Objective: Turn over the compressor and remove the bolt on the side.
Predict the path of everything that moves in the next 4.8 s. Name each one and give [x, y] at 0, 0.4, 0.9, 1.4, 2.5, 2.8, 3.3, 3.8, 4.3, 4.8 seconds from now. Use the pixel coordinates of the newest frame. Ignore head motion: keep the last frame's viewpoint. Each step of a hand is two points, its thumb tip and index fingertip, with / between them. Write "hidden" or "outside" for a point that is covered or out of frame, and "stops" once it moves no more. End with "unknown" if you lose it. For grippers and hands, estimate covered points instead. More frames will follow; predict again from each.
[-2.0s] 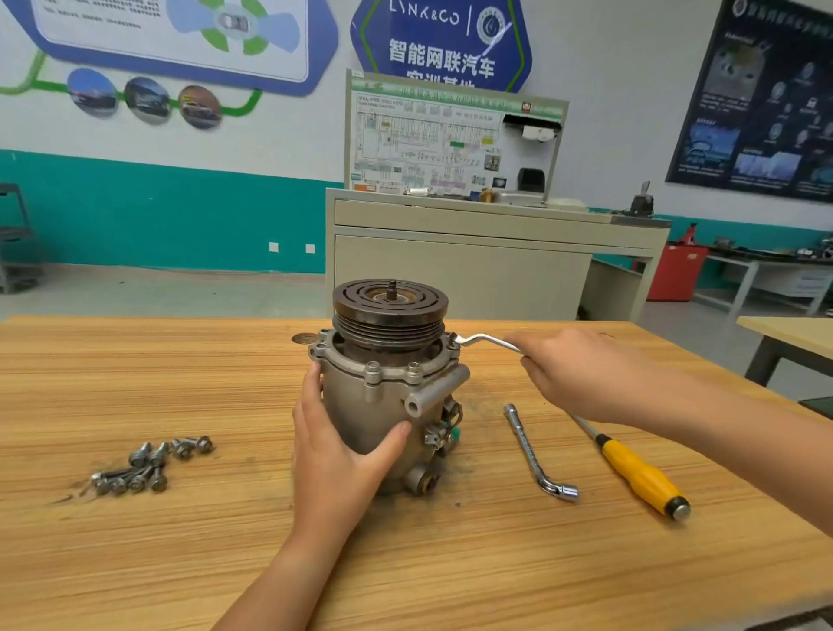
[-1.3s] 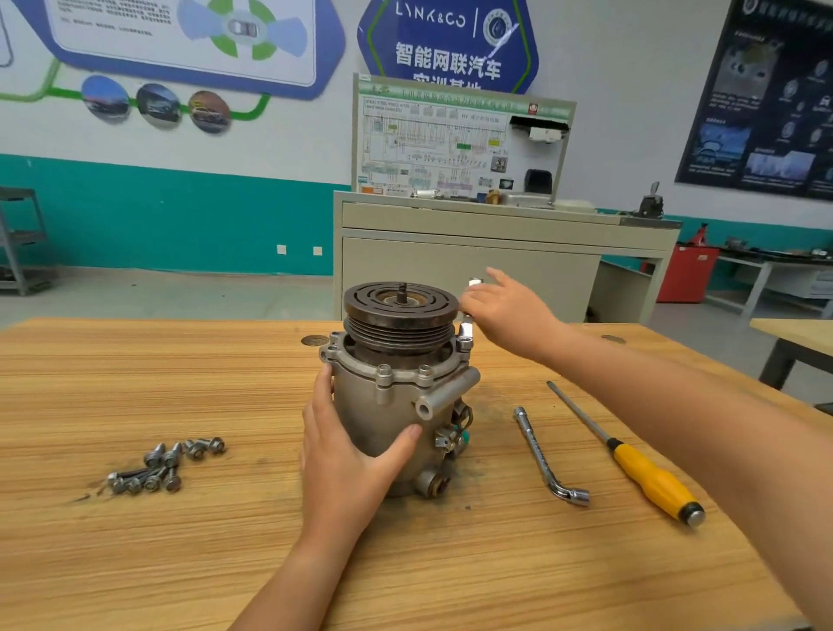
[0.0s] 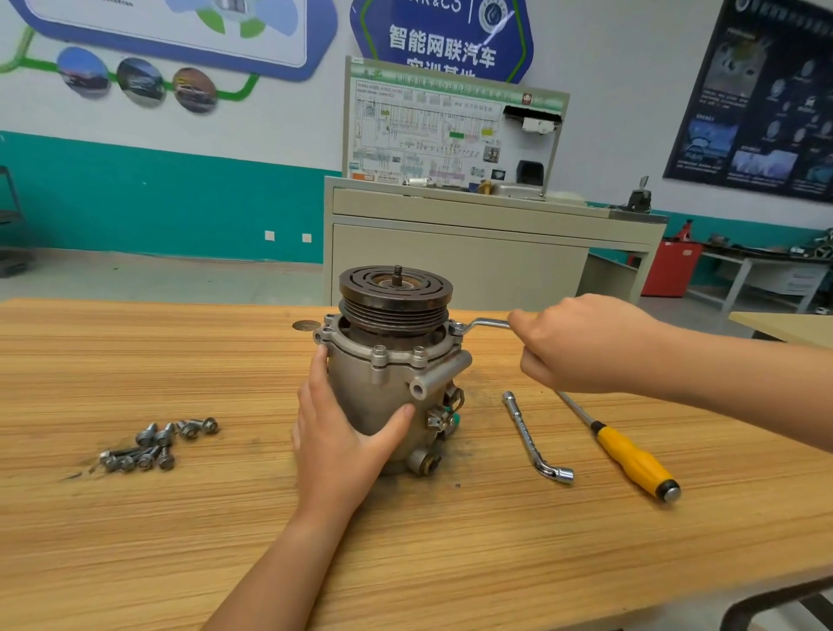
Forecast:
silver offset ring wrench: [505, 324] [488, 306] [527, 251] [500, 331] [514, 282] [495, 328] [500, 316] [515, 256] [503, 335] [493, 312]
left hand: [414, 410]/[327, 337] [414, 410]/[326, 335] [413, 412]/[326, 338] [411, 412]/[325, 338] [414, 414]/[323, 338] [411, 411]/[323, 339] [399, 408]/[323, 340] [384, 399]/[318, 343] stops
right hand: [514, 339]/[529, 333] [512, 285]/[466, 273] [513, 269]/[509, 253] [536, 343]/[516, 330] [512, 293]/[508, 286] [534, 334]/[502, 316] [527, 313]/[509, 309] [500, 268]/[494, 262] [521, 334]/[493, 318] [520, 298]/[492, 293]

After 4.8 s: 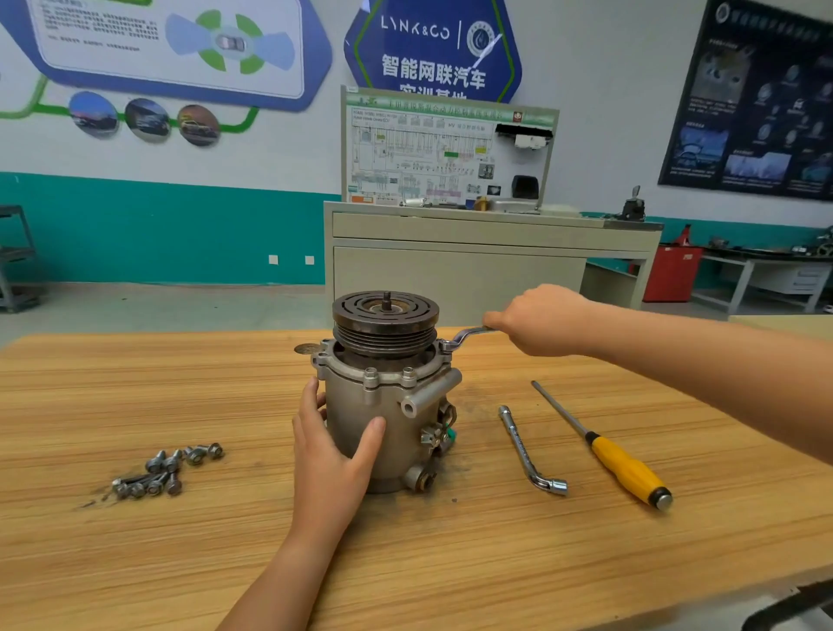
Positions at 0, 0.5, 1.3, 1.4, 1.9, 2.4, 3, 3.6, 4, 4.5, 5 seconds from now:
silver offset ring wrench: [482, 329] [485, 319] [484, 343] [481, 342] [486, 336] [484, 333] [479, 331] [500, 289] [465, 341] stops
right hand: [506, 314]/[480, 311] [510, 326]/[495, 310] [531, 356]/[493, 327] [530, 355]/[492, 325] [538, 342]/[487, 308] [530, 328]/[486, 306] [499, 326]/[483, 321] [505, 304]/[499, 291] [498, 351]/[479, 341] [484, 346]/[486, 347] [497, 344]/[483, 339]

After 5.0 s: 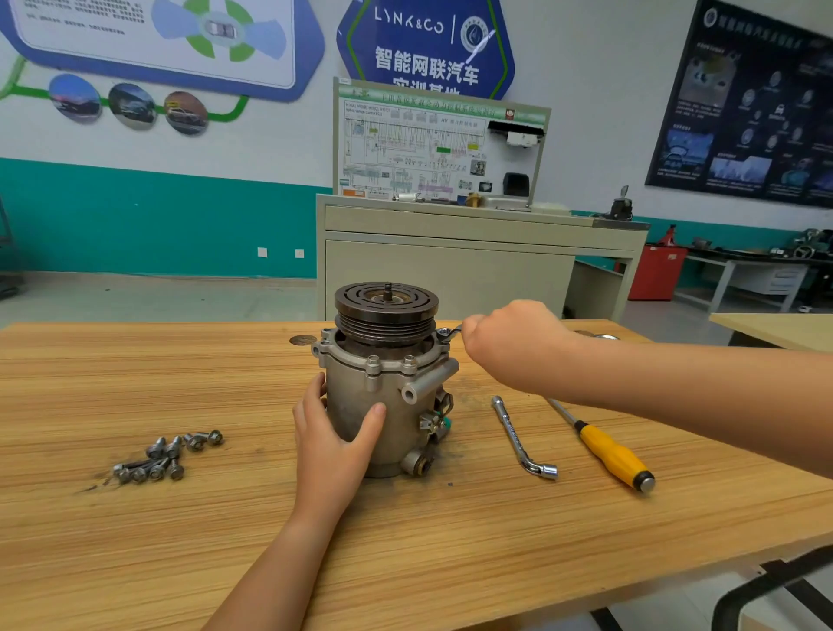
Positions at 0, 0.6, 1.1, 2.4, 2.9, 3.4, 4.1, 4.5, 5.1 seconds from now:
silver offset ring wrench: [459, 329] [461, 327] [463, 326] [449, 308] [502, 335] [464, 331] [449, 310] [501, 322] [479, 327]
right hand: [495, 335]/[481, 330] [488, 325]/[486, 327] [488, 322]/[481, 316] [457, 313]/[445, 309] [509, 335]/[497, 327] [498, 344]/[480, 331] [454, 311]/[437, 303] [513, 329]/[505, 327] [496, 335]/[490, 327]

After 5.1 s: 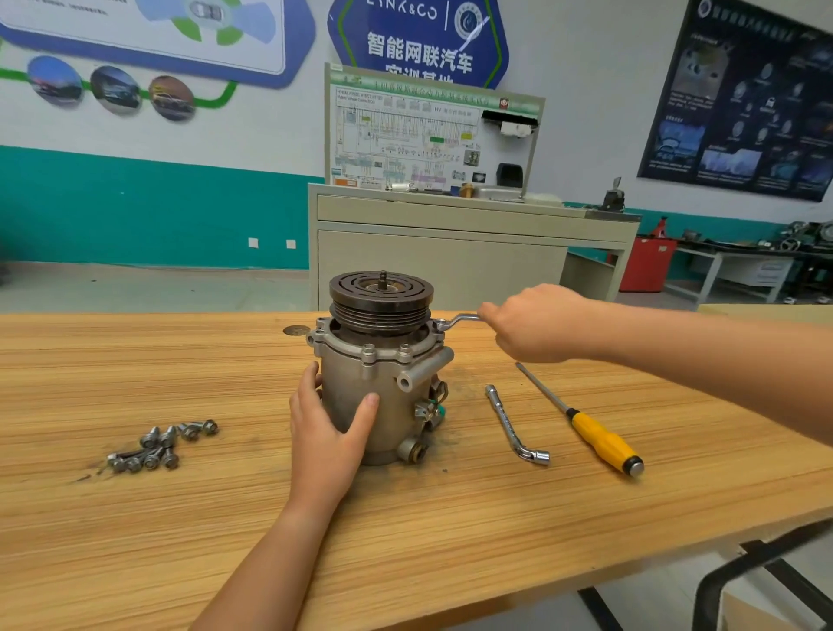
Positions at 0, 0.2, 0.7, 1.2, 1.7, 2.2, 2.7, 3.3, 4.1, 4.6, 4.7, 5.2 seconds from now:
silver offset ring wrench: [474, 316] [453, 306] [494, 283] [461, 319] [463, 309] [469, 255] [466, 320] [462, 319] [465, 309] [525, 393] [518, 393] [491, 345]
right hand: [490, 324]/[485, 316] [473, 298]/[453, 294] [486, 296]/[484, 288] [482, 323]/[476, 321] [493, 298]/[462, 288] [465, 258]/[463, 249] [497, 331]/[478, 319] [476, 328]/[485, 330] [479, 318]/[473, 307] [506, 385]/[497, 414] [497, 391]/[479, 412] [488, 351]/[474, 317]

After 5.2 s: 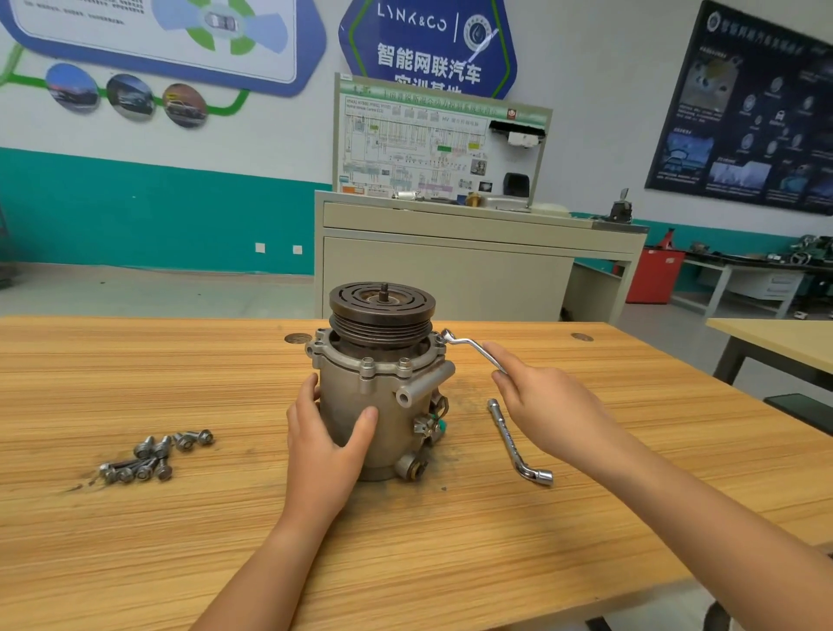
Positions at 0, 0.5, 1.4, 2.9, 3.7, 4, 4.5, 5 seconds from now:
silver offset ring wrench: [493, 360] [477, 336] [464, 291] [455, 304] [481, 337] [466, 333] [465, 320] [499, 265]
right hand: [491, 367]/[476, 331] [524, 346]/[481, 305] [470, 294]/[461, 280] [468, 317]/[451, 302] [508, 346]/[490, 339] [497, 341]/[483, 340] [494, 315]/[480, 314] [490, 280]/[488, 277]

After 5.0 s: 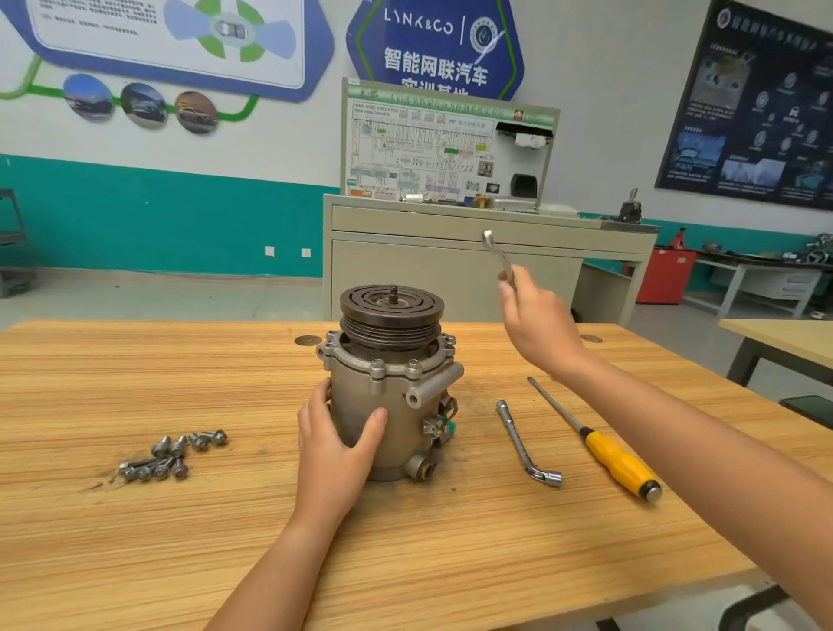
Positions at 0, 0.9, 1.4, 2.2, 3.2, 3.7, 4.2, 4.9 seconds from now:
silver offset ring wrench: [508, 267] [480, 332] [485, 331] [515, 315] [471, 320] [518, 262] [478, 335] [472, 320]
right hand: [499, 282]/[496, 278] [505, 337]/[491, 335] [512, 330]/[494, 322] [514, 318]/[501, 305] [489, 312]/[467, 307] [509, 277]/[505, 266] [502, 344]/[485, 337] [497, 321]/[484, 319]

